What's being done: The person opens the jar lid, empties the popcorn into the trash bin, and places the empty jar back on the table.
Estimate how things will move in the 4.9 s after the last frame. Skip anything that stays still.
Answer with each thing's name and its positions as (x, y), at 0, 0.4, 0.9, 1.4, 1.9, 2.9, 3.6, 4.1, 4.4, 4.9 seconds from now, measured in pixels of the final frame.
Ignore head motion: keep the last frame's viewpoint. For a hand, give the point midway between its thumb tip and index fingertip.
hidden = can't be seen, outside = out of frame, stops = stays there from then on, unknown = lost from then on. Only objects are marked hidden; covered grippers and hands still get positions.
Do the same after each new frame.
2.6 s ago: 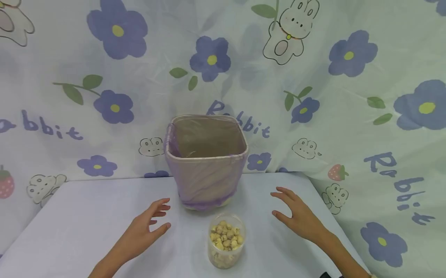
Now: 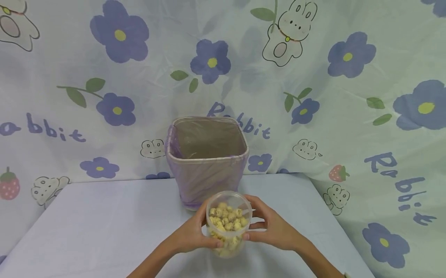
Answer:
clear plastic jar: (228, 228) (227, 221) (230, 207) (229, 210) (228, 215) (226, 204) (224, 199) (225, 211) (225, 207) (228, 198)
clear round jar lid: (229, 212) (228, 204) (232, 197) (231, 199) (230, 201) (228, 189) (227, 188) (227, 194) (228, 189) (230, 187)
yellow popcorn: (228, 223) (227, 216) (230, 204) (229, 208) (228, 212) (225, 201) (224, 197) (225, 207) (224, 202) (228, 195)
left hand: (216, 218) (217, 211) (221, 203) (222, 205) (221, 207) (220, 198) (216, 196) (217, 204) (218, 200) (220, 195)
right hand: (234, 217) (233, 207) (227, 198) (224, 202) (223, 202) (230, 188) (219, 189) (220, 194) (228, 189) (224, 188)

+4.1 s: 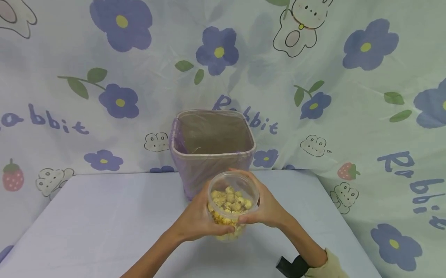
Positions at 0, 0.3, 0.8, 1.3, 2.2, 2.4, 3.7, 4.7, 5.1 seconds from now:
clear plastic jar: (231, 211) (232, 206) (234, 197) (233, 211) (234, 202) (234, 211) (235, 214) (234, 214) (233, 210)
yellow popcorn: (231, 206) (230, 202) (234, 194) (232, 207) (233, 199) (233, 207) (233, 210) (234, 210) (232, 207)
left hand: (223, 203) (224, 198) (226, 194) (224, 204) (226, 197) (225, 204) (225, 209) (225, 208) (225, 206)
right hand: (226, 193) (234, 188) (231, 187) (229, 194) (231, 190) (231, 195) (234, 198) (239, 197) (233, 196)

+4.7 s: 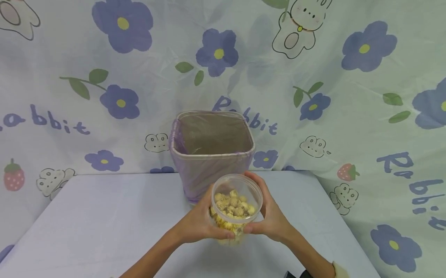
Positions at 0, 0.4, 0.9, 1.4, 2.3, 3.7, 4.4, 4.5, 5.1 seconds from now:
clear plastic jar: (233, 214) (232, 210) (232, 211) (232, 213) (216, 206) (167, 193) (152, 173) (151, 170) (147, 147)
clear round jar lid: (237, 197) (236, 194) (235, 194) (238, 191) (289, 187) (285, 230) stops
yellow popcorn: (233, 210) (231, 207) (231, 207) (231, 210) (215, 206) (166, 192) (151, 171) (150, 169) (146, 146)
left hand: (224, 208) (224, 205) (224, 204) (224, 206) (208, 205) (156, 191) (141, 171) (140, 169) (135, 144)
right hand: (238, 197) (232, 196) (240, 193) (239, 188) (275, 188) (282, 231) (281, 215) (281, 208) (262, 158)

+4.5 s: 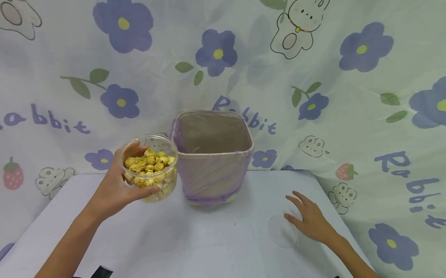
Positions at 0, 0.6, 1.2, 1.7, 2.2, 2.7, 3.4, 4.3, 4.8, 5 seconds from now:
clear plastic jar: (151, 168) (147, 146) (153, 130) (158, 125) (172, 114) (173, 112) (177, 112) (182, 113) (186, 114) (188, 115)
yellow popcorn: (150, 168) (146, 145) (151, 132) (156, 128) (170, 118) (176, 117) (183, 117) (191, 121) (192, 123) (193, 124)
left hand: (140, 167) (135, 143) (141, 129) (148, 124) (162, 115) (167, 112) (172, 113) (182, 117) stops
right hand: (279, 207) (261, 157) (241, 131) (232, 125) unknown

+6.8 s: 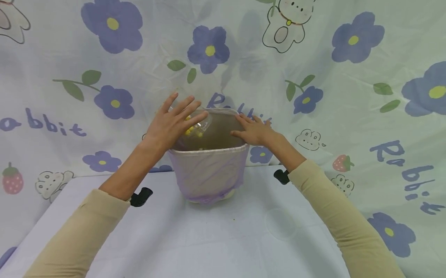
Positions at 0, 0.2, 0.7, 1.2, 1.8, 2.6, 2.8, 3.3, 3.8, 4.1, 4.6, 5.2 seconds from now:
clear plastic jar: (189, 120) (189, 121) (190, 122) (191, 122) (192, 117) (184, 117) (181, 116) (175, 111) (153, 111) (135, 125) (123, 167) (122, 226)
left hand: (180, 120) (179, 120) (181, 121) (181, 122) (183, 125) (177, 120) (173, 122) (167, 116) (142, 112) (124, 120) (108, 163) (103, 225)

